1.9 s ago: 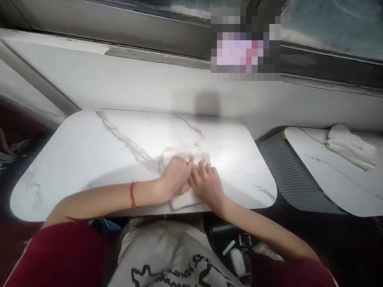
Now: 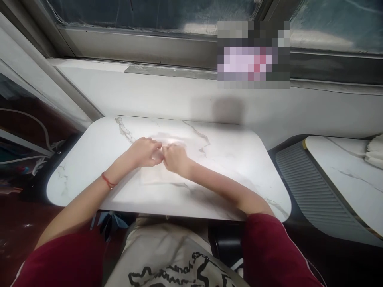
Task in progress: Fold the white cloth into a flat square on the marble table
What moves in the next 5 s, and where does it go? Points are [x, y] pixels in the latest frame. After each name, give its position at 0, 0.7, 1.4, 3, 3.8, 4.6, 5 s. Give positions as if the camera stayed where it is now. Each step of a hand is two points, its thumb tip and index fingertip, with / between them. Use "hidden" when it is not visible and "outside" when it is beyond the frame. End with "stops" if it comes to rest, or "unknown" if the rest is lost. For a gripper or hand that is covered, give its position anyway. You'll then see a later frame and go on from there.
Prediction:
folded white cloth: [163, 160] [143, 165] [147, 132] [106, 148] [136, 144] [153, 156] [161, 133]
left hand: [161, 158]/[158, 155] [143, 156]/[136, 155] [144, 138]/[146, 128] [105, 135]/[101, 137] [132, 138]/[133, 134] [149, 145]/[147, 146] [151, 144]/[154, 139]
right hand: [167, 158]/[167, 152] [147, 165]/[146, 154] [152, 132]/[151, 125] [109, 155]/[104, 150] [142, 151]/[137, 140] [150, 162]/[154, 149] [165, 135]/[163, 127]

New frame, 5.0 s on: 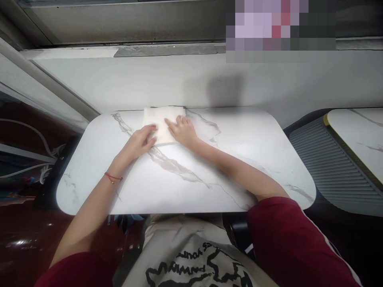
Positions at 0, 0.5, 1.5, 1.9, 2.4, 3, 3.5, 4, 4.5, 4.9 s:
folded white cloth: [165, 126] [166, 137] [176, 165] [189, 132] [193, 121] [198, 125] [227, 174] [230, 179] [230, 158] [228, 125]
left hand: [156, 139]/[158, 133] [157, 141]/[155, 139] [171, 164]/[167, 158] [187, 137]/[186, 129] [194, 124]/[194, 113] [196, 129]/[197, 119] [231, 173]/[227, 162] [236, 177]/[234, 163] [230, 155]/[232, 146] [233, 125]/[230, 116]
right hand: [170, 127]/[166, 119] [170, 141]/[168, 127] [183, 164]/[176, 156] [195, 137]/[191, 125] [198, 123]/[196, 106] [203, 127]/[201, 117] [238, 173]/[230, 157] [241, 176]/[235, 156] [242, 154]/[236, 138] [237, 122]/[232, 108]

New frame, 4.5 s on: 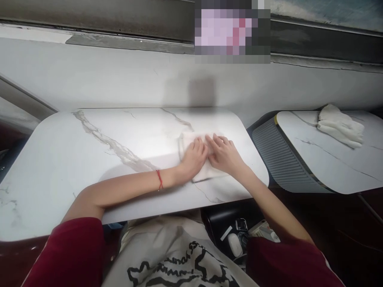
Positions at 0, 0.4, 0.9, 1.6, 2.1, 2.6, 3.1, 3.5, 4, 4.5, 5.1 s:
folded white cloth: [203, 156] [201, 126] [200, 124] [215, 146] [241, 170] [230, 140] [211, 119] [211, 122] [207, 161] [207, 177] [193, 144]
left hand: [202, 154]/[204, 145] [205, 126]/[202, 117] [204, 123]/[201, 115] [218, 147]/[217, 136] [245, 175]/[243, 161] [234, 143]/[232, 132] [216, 120]/[215, 111] [214, 124]/[213, 115] [212, 166]/[208, 155] [210, 182]/[206, 170] [195, 145]/[192, 140]
right hand: [213, 153]/[207, 138] [208, 122]/[204, 110] [207, 121]/[201, 109] [224, 144]/[220, 132] [250, 167]/[247, 152] [237, 137]/[234, 126] [220, 116]/[216, 106] [218, 118]/[215, 108] [216, 156]/[214, 141] [212, 171]/[209, 153] [197, 138]/[196, 127]

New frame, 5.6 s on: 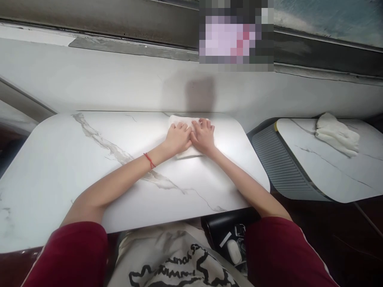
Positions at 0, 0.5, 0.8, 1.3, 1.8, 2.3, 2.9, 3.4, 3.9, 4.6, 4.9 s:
folded white cloth: [189, 136] [186, 131] [182, 125] [182, 130] [178, 184] [163, 173] [142, 126] [140, 125] [130, 170] [63, 201] [63, 174]
left hand: [190, 138]/[188, 131] [187, 133]/[186, 124] [181, 127]/[183, 117] [181, 133]/[182, 125] [178, 186]/[178, 170] [161, 174]/[163, 160] [139, 128]/[140, 120] [137, 129]/[139, 119] [121, 174]/[128, 160] [49, 210]/[61, 185] [48, 179]/[58, 162]
right hand: [193, 131]/[192, 123] [189, 126]/[188, 116] [184, 119]/[184, 111] [184, 125]/[184, 115] [181, 180]/[179, 161] [164, 172]/[163, 153] [142, 127]/[142, 116] [140, 126]/[141, 114] [127, 175]/[131, 154] [73, 222]/[64, 203] [66, 191]/[62, 176]

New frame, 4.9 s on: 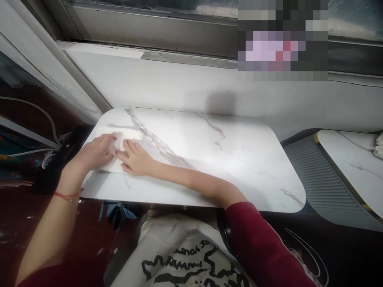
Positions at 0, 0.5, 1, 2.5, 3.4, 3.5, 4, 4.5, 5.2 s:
folded white cloth: [119, 150] [138, 121] [143, 116] [165, 176] [176, 120] [177, 118] [176, 121] [180, 145] [193, 177]
left hand: [109, 152]/[115, 141] [137, 123]/[140, 115] [143, 116]/[144, 109] [161, 175]/[163, 159] [176, 122]/[177, 112] [176, 120]/[177, 110] [175, 124]/[177, 113] [182, 144]/[180, 134] [194, 180]/[193, 164]
right hand: [121, 162]/[118, 152] [141, 131]/[140, 124] [148, 125]/[146, 117] [166, 174]/[168, 155] [178, 120]/[180, 109] [179, 118]/[180, 108] [180, 120]/[181, 111] [187, 142]/[185, 130] [199, 178]/[198, 160]

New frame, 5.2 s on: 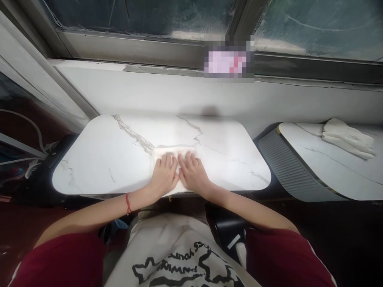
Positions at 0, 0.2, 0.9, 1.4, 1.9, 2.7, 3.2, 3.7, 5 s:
folded white cloth: [174, 170] [176, 169] [189, 136] [193, 124] [195, 131] [219, 169] [217, 137] [222, 126] [226, 175]
left hand: [175, 171]/[174, 158] [176, 170]/[176, 156] [190, 136]/[188, 128] [194, 123]/[193, 118] [197, 130]/[195, 124] [223, 169]/[222, 160] [216, 138]/[217, 130] [213, 133]/[215, 125] [235, 192]/[219, 178]
right hand: [179, 169]/[179, 155] [180, 168]/[180, 153] [193, 136]/[192, 125] [197, 123]/[196, 116] [200, 130]/[199, 122] [228, 166]/[224, 154] [221, 136]/[223, 128] [225, 124]/[227, 118] [236, 173]/[232, 158]

